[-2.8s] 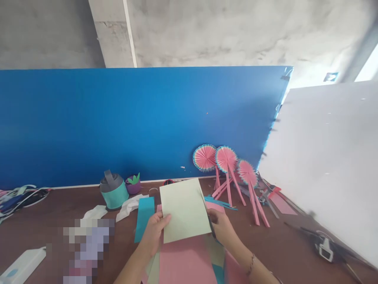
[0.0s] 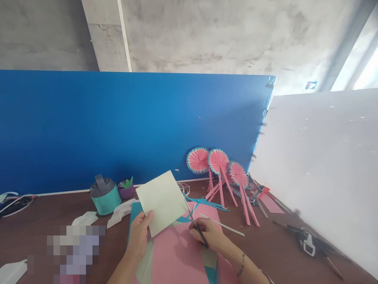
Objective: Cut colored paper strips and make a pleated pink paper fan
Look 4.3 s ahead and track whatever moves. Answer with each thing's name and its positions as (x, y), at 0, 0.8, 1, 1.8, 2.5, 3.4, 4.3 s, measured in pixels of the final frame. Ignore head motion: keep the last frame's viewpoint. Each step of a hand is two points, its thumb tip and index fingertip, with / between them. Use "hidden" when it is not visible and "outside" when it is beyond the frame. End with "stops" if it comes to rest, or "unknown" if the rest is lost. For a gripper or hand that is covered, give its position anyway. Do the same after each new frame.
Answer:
pale green paper sheet: (162, 203) (163, 203) (163, 203) (162, 203) (162, 203) (169, 212) (165, 206)
left hand: (155, 210)/(156, 204) (156, 210)/(157, 205) (155, 210)/(156, 205) (156, 211)/(156, 206) (156, 212)/(157, 206) (161, 214)/(159, 207) (157, 212)/(161, 211)

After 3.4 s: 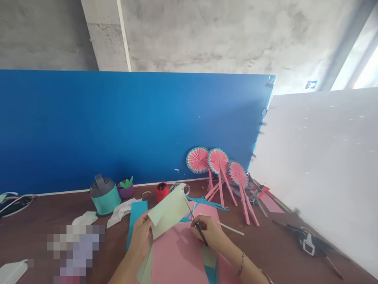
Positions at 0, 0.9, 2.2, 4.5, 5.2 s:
pale green paper sheet: (168, 211) (165, 205) (169, 208) (178, 219) (180, 220)
black-handled scissors: (196, 222) (195, 222) (196, 221) (201, 218) (202, 218)
left hand: (160, 214)/(159, 206) (156, 211)/(161, 210) (160, 212)/(164, 211) (169, 219)/(175, 221) (171, 221)/(177, 221)
right hand: (191, 231)/(192, 230) (190, 231)/(191, 232) (192, 228)/(192, 227) (196, 223)/(194, 221) (199, 224)/(197, 220)

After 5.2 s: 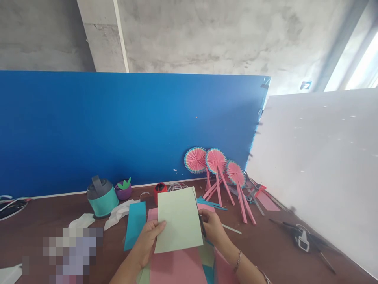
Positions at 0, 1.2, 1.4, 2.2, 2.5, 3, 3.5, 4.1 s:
pale green paper sheet: (178, 220) (161, 211) (162, 211) (160, 205) (160, 205) (160, 205) (160, 204) (163, 205)
black-handled scissors: (200, 218) (191, 226) stops
left hand: (169, 221)/(175, 222) (152, 211)/(152, 208) (153, 211)/(155, 208) (155, 211)/(157, 211) (155, 211)/(157, 211) (154, 211)/(157, 211) (153, 211)/(156, 214) (156, 211)/(159, 211)
right hand: (197, 224)/(195, 220) (187, 237)/(187, 236) (188, 236)/(187, 235) (189, 234)/(189, 235) (189, 232)/(190, 234) (187, 234)/(189, 233) (187, 233)/(189, 234) (187, 232)/(189, 230)

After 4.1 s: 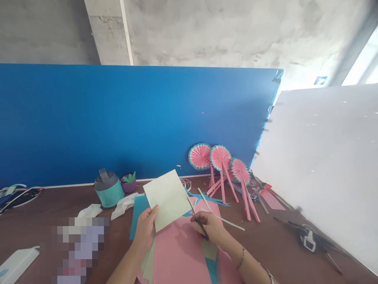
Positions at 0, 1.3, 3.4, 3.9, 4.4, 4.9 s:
pale green paper sheet: (167, 200) (170, 202) (179, 211) (181, 213) (183, 216) (183, 216)
black-handled scissors: (196, 218) (197, 217) hidden (202, 214) stops
left hand: (161, 205)/(164, 205) (163, 206)/(167, 204) (171, 211)/(174, 212) (173, 214)/(177, 216) (175, 217)/(179, 219) (175, 216)/(180, 217)

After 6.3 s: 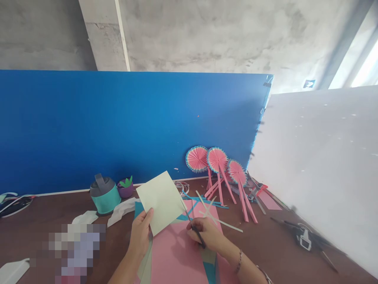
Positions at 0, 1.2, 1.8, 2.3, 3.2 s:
pale green paper sheet: (161, 202) (162, 203) (163, 204) (168, 206) (172, 210)
left hand: (156, 208)/(159, 208) (158, 209)/(160, 206) (158, 209)/(161, 206) (161, 210)/(166, 209) (164, 212)/(170, 212)
right hand: (187, 235)/(188, 233) (190, 230)/(190, 233) (189, 231)/(190, 232) (190, 229)/(190, 227) (194, 231)/(191, 226)

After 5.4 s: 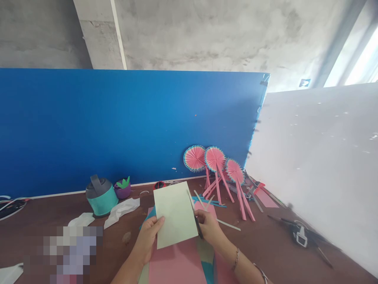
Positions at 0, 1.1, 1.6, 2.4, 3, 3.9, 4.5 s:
pale green paper sheet: (175, 215) (178, 218) (178, 219) (155, 202) (159, 204) stops
black-handled scissors: (196, 218) (198, 216) (198, 217) (192, 222) stops
left hand: (167, 216)/(172, 216) (170, 220)/(176, 220) (170, 220)/(176, 221) (153, 209)/(154, 206) (156, 210)/(158, 208) stops
right hand: (191, 225)/(189, 221) (193, 222)/(191, 219) (194, 222)/(190, 218) (187, 231)/(187, 230) (186, 235)/(187, 235) (188, 233)/(187, 234) (188, 231)/(189, 234)

